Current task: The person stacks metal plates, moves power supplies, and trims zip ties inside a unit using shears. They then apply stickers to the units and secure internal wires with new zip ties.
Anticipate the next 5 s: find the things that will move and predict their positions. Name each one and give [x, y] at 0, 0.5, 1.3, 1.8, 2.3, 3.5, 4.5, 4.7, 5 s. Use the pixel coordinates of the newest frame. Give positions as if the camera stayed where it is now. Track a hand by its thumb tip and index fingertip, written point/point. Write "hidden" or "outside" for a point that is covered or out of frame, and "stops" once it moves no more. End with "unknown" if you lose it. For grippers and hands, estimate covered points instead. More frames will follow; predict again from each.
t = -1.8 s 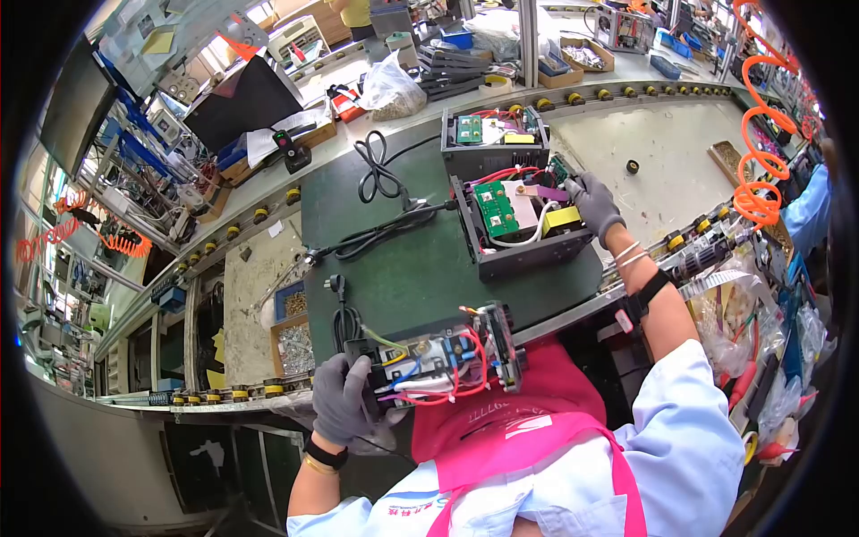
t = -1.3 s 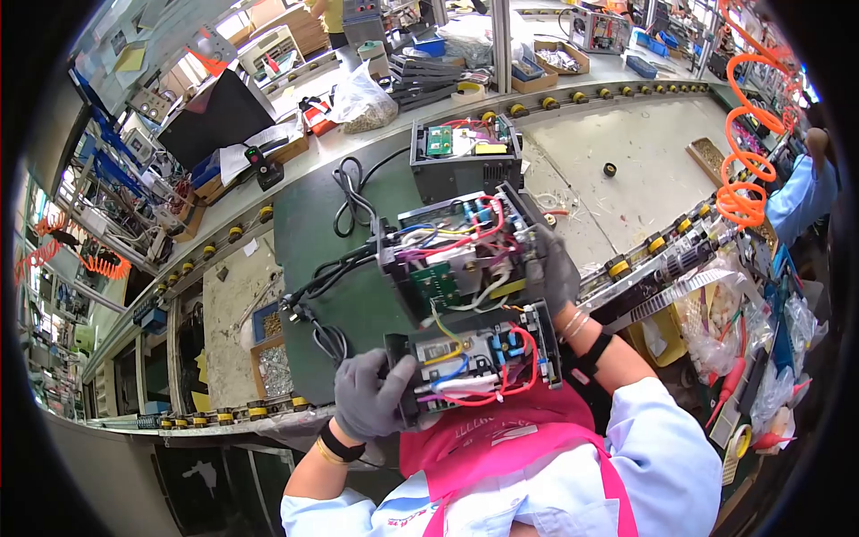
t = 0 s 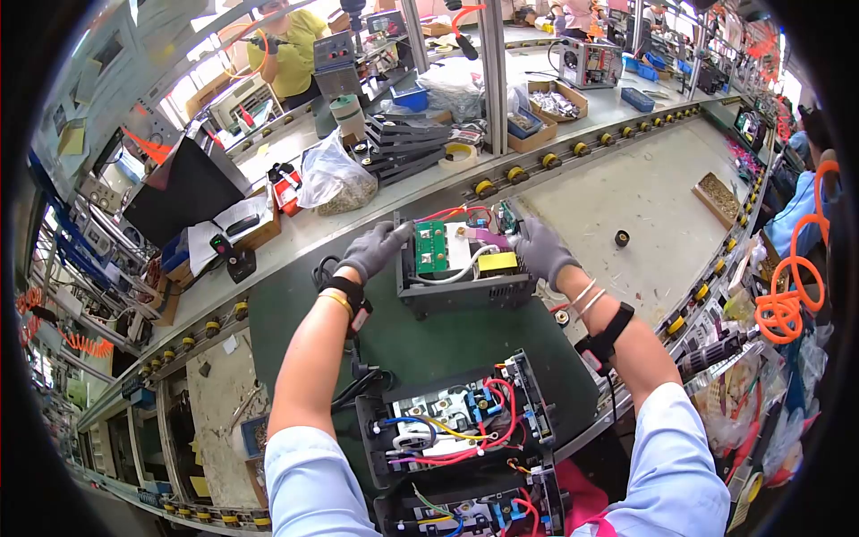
open black power supply unit: [463, 258] [404, 284] [400, 298] stops
left hand: [409, 226]/[391, 222] [373, 336]/[329, 280] [384, 317]/[357, 292] [375, 320]/[361, 291] [373, 319]/[376, 292] [350, 302]/[344, 272] [369, 340]/[359, 298] [361, 338]/[358, 304] [359, 338]/[358, 305]
right hand: [508, 239]/[521, 234] [462, 283]/[466, 239] [439, 266]/[448, 246] [421, 293]/[442, 233] [431, 268]/[435, 243] [457, 271]/[452, 228] [409, 298]/[382, 275] [410, 299]/[376, 273] [413, 304]/[373, 278]

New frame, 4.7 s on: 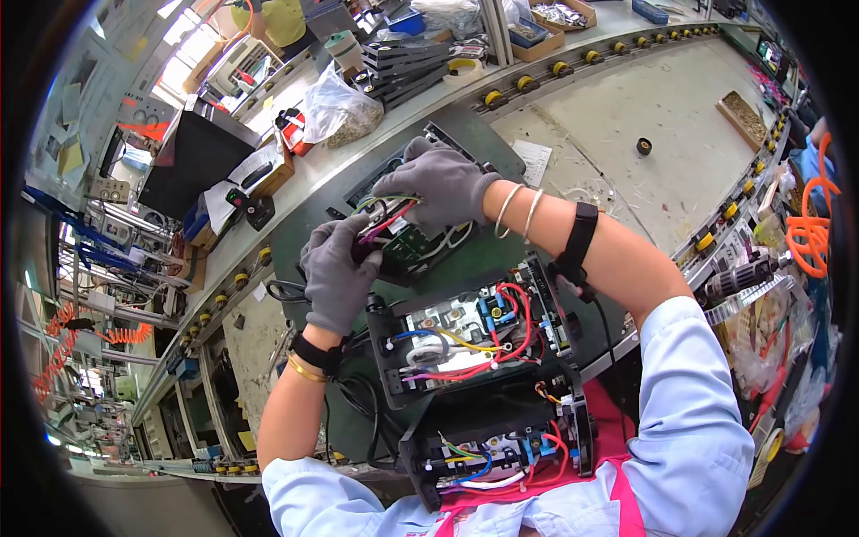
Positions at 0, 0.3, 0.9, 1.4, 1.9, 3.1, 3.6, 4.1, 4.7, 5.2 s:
open black power supply unit: [499, 448] [499, 448] [499, 448] [499, 448] [499, 448] [493, 409] [490, 377] [499, 383] [493, 384] [498, 395]
left hand: [370, 255]/[362, 220] [368, 255]/[363, 221] [364, 254]/[364, 227] [360, 254]/[365, 215] [371, 251]/[367, 210] [447, 499]/[450, 463] [446, 436]/[444, 412] [499, 436]/[475, 403] [486, 432]/[488, 400] [489, 427]/[482, 399]
right hand: [417, 210]/[378, 188] [420, 214]/[377, 193] [418, 214]/[386, 197] [404, 221]/[403, 197] [436, 161]/[425, 140] [568, 400]/[553, 333] [571, 349]/[581, 276] [547, 362]/[556, 312] [551, 345]/[542, 310] [545, 396]/[519, 388]

